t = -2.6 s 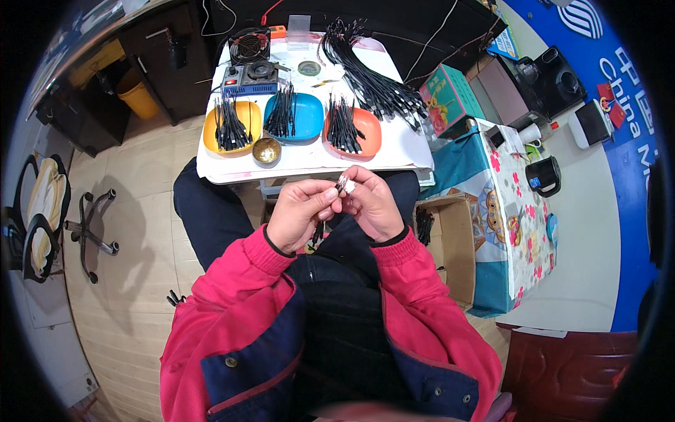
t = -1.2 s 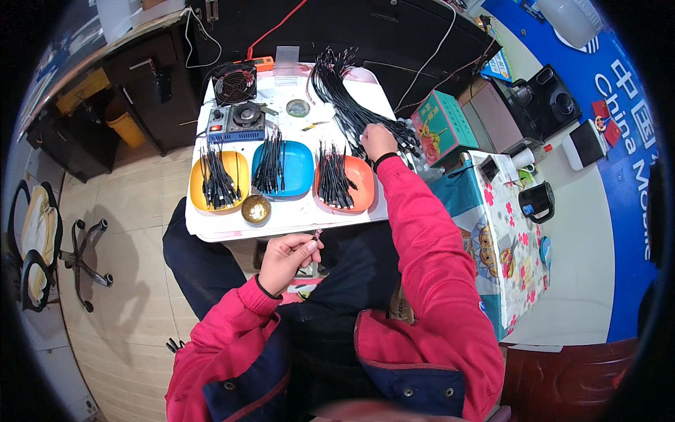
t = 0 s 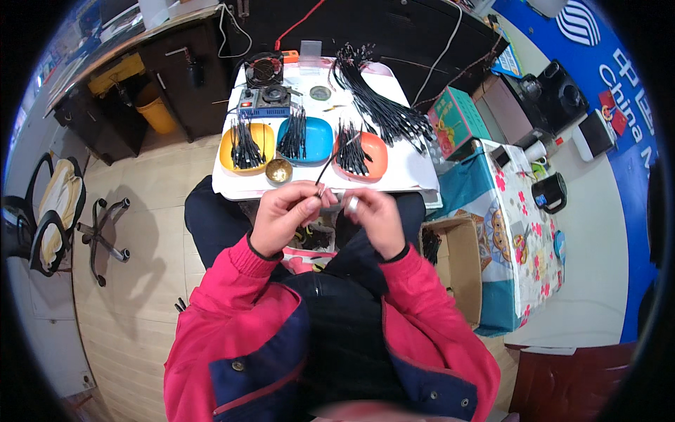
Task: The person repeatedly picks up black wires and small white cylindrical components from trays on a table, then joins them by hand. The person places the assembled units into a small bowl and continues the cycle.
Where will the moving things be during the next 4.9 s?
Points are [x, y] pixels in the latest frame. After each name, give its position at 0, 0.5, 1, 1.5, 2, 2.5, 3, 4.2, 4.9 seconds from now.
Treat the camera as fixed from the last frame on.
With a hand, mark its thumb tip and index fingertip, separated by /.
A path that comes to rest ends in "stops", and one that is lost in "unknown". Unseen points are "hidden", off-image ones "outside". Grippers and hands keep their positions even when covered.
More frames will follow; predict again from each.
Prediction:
bunch of short black cables: [313, 211] [329, 199] [343, 207] [344, 212] [344, 224] [338, 232] [333, 234] [323, 231] [340, 229]
long black cable: [329, 161] [335, 195] [340, 222] [339, 229] [345, 228] [342, 232] [337, 232] [327, 229] [343, 228]
left hand: [316, 202]/[326, 201] [331, 197]/[338, 189] [344, 209]/[353, 205] [346, 212]/[355, 214] [346, 222]/[353, 227] [347, 226]/[355, 231] [344, 222]/[351, 226] [334, 222]/[339, 230] [340, 232]/[340, 227]
right hand: [349, 205]/[344, 198] [361, 195]/[367, 191] [360, 208]/[362, 201] [362, 207]/[361, 202] [367, 211]/[357, 201] [357, 214]/[347, 207] [349, 214]/[351, 199] [366, 224]/[362, 209] [355, 228]/[353, 226]

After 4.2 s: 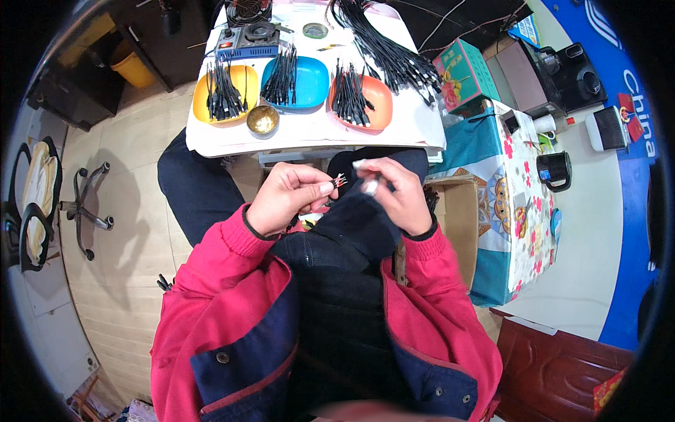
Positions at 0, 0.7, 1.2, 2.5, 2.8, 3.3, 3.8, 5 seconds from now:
bunch of short black cables: [316, 196] [337, 196] [337, 196] [333, 207] [330, 212] [335, 211] [331, 210] [332, 218]
long black cable: [321, 194] [341, 195] [342, 195] [338, 205] [333, 207] [340, 209] [336, 207] [339, 216]
left hand: [329, 186]/[336, 195] [337, 200]/[337, 193] [335, 201]/[338, 188] [335, 204]/[344, 200] [325, 199]/[335, 194] [336, 210]/[344, 203] [333, 203]/[340, 198] [334, 216]/[343, 211]
right hand: [367, 187]/[362, 168] [355, 195]/[352, 192] [356, 198]/[360, 185] [359, 206]/[360, 197] [370, 196]/[371, 182] [357, 213]/[357, 200] [364, 207]/[365, 194] [354, 223]/[357, 210]

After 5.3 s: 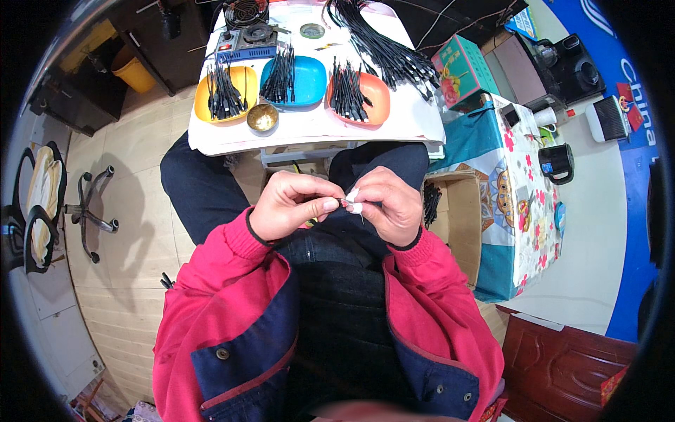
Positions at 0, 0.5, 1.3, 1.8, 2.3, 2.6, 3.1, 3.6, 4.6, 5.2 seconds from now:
bunch of short black cables: [329, 207] [259, 118] [226, 130] [256, 103] [228, 37] [234, 37] [235, 37] [231, 28] hidden hidden
long black cable: [335, 205] [262, 118] [211, 139] [261, 101] [201, 38] [201, 45] [201, 42] [193, 43] [447, 229] [428, 215]
left hand: [334, 204]/[343, 197] [257, 125]/[258, 114] [260, 127]/[262, 124] [259, 110]/[262, 100] [243, 38]/[242, 35] [244, 39]/[244, 37] [244, 39]/[243, 37] [239, 29]/[238, 28] [341, 152]/[341, 113] [243, 113]/[246, 105]
right hand: [352, 209]/[355, 197] [345, 168]/[343, 157] [318, 186]/[311, 181] [317, 185]/[312, 181] [310, 190]/[308, 188] [309, 194]/[306, 192] [309, 195]/[306, 195] [316, 192]/[313, 190] [469, 186]/[458, 183] [425, 204]/[426, 208]

